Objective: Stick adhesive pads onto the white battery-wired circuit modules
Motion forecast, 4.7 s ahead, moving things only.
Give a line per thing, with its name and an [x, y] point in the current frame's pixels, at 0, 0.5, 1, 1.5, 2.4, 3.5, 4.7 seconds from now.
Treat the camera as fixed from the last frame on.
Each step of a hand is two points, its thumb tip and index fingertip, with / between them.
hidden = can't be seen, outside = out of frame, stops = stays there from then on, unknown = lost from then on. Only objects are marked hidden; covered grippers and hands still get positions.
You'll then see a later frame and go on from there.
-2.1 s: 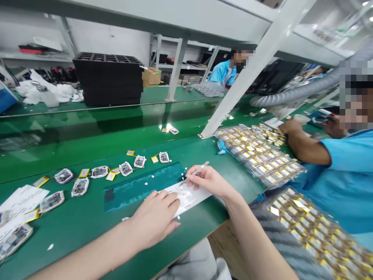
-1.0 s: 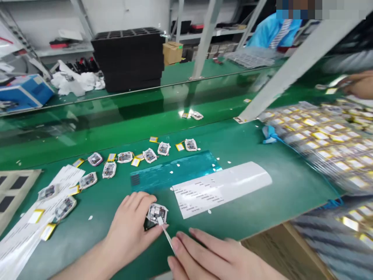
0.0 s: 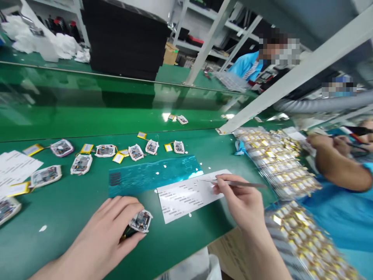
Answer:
metal tweezers: [236, 184] [215, 202] [201, 185] [223, 188] [199, 203] [222, 194] [143, 165]
white adhesive pad sheet: [194, 195] [199, 190] [206, 190] [197, 190] stops
left hand: [140, 222]/[145, 214] [139, 223]/[147, 213] [130, 202]/[137, 200] [125, 194]/[132, 192] [124, 195]/[131, 193] [139, 177]/[148, 173] [117, 189]/[122, 189]
right hand: [216, 177]/[215, 179] [205, 190]/[199, 191] [183, 182]/[178, 183] [200, 179]/[197, 179] [190, 190]/[179, 185] [205, 183]/[198, 181] [134, 164]/[139, 167]

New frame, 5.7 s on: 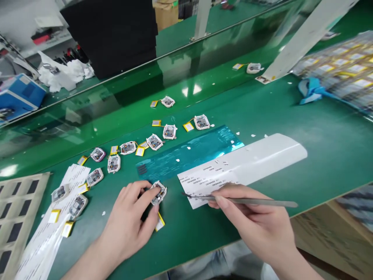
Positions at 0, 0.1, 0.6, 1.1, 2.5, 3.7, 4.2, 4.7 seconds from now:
metal tweezers: [244, 201] [244, 202] [240, 202] [203, 205] [200, 207] hidden hidden [173, 198]
white circuit module with battery: [158, 193] [158, 200] [157, 204] [152, 208] [140, 205] [144, 177] [106, 156] [42, 121]
left hand: [153, 202]/[160, 192] [151, 208]/[160, 195] [160, 207]/[169, 195] [160, 216]/[166, 198] [162, 216]/[162, 215] [144, 177]/[143, 162] [118, 119]/[114, 111] [130, 116]/[127, 111]
right hand: [216, 195]/[208, 197] [216, 196]/[208, 198] [214, 198]/[209, 200] [183, 205]/[178, 207] [178, 208]/[174, 212] unknown

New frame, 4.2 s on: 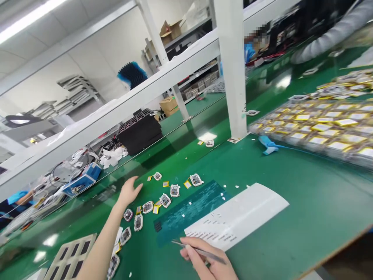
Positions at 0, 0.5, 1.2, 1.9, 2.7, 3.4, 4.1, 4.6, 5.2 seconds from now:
metal tweezers: hidden [191, 266] [195, 267] [243, 232] [230, 201] [216, 220] [208, 256] [210, 253] [207, 255]
white circuit module with battery: [133, 212] [117, 200] [117, 200] [117, 200] [117, 200] hidden hidden hidden hidden
white circuit module with battery: [157, 176] [157, 176] [151, 179] [176, 256] [174, 252] [180, 259] [186, 262] stops
left hand: [142, 184]/[140, 178] [150, 181]/[148, 177] [155, 177]/[152, 174] [178, 274]/[176, 247] [230, 261]/[224, 232] [168, 268]/[176, 242] [181, 270]/[181, 270] [178, 267]/[180, 268] [178, 269]/[184, 269]

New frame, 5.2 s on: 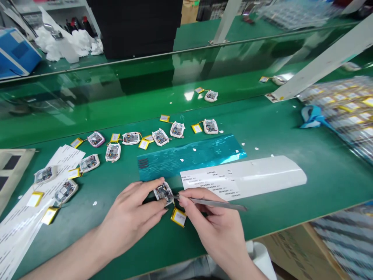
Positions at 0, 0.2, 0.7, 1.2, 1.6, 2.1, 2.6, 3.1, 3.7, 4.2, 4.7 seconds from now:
metal tweezers: [211, 203] [221, 212] [212, 211] [208, 219] [223, 217] [238, 216] [177, 206] [176, 201] [175, 192] [177, 188] [167, 221]
white circuit module with battery: [164, 194] [163, 192] [165, 197] [165, 199] [164, 199] [159, 203] [157, 203] [157, 202] [158, 200] stops
left hand: [163, 204]/[167, 203] [162, 204]/[169, 203] [157, 197]/[162, 195] [157, 188]/[163, 195] [170, 200]/[167, 187] [163, 205]/[162, 201] [161, 197]/[163, 202] [159, 194]/[162, 202] [160, 191]/[161, 202] stops
right hand: [184, 196]/[180, 198] [188, 201]/[183, 198] [184, 194]/[175, 197] [181, 202]/[172, 205] [192, 197]/[184, 200] [204, 197]/[197, 202] [176, 200]/[166, 202] [172, 198]/[164, 201] [169, 193]/[169, 204] [167, 194]/[166, 201] [177, 199]/[166, 199]

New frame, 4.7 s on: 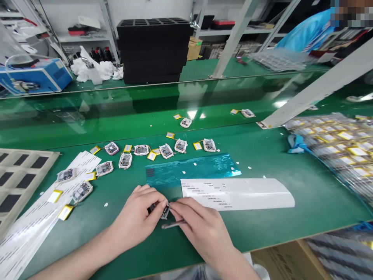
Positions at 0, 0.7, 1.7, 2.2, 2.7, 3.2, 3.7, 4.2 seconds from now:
metal tweezers: [173, 225] [173, 225] [221, 203] [218, 238] [208, 247] [211, 240] [208, 229] [208, 230]
left hand: [164, 199]/[164, 212] [165, 199]/[162, 214] [162, 204]/[171, 206] [169, 210]/[175, 215] [171, 211]/[173, 219] [167, 219]/[169, 211] [169, 221]/[168, 209] [171, 220]/[169, 212]
right hand: [179, 207]/[168, 207] [180, 209]/[170, 206] [210, 191]/[195, 179] [192, 225]/[182, 216] [193, 236]/[179, 223] [188, 225]/[175, 222] [186, 220]/[174, 215] [187, 218]/[175, 215]

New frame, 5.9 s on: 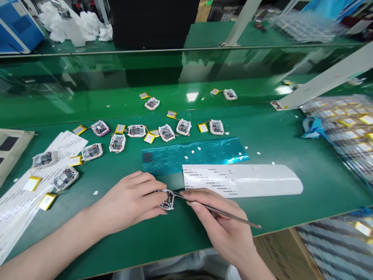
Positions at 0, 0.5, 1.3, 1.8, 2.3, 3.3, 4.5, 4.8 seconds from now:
metal tweezers: [217, 210] [227, 208] [267, 193] [226, 209] [176, 146] [170, 139] [185, 135] [196, 181]
white circuit module with battery: [167, 201] [163, 199] [158, 189] [162, 190] [160, 191] stops
left hand: [168, 208]/[165, 201] [162, 204]/[167, 196] [157, 193]/[161, 174] [145, 197]/[170, 189] [148, 196]/[168, 193] [147, 181]/[151, 164] [144, 171]/[152, 163] [146, 199]/[153, 193]
right hand: [191, 198]/[180, 198] [199, 197]/[191, 193] [234, 179]/[228, 177] [198, 201]/[191, 204] [160, 153]/[163, 155] [153, 147]/[158, 148] [164, 139]/[168, 142] [173, 183]/[176, 188]

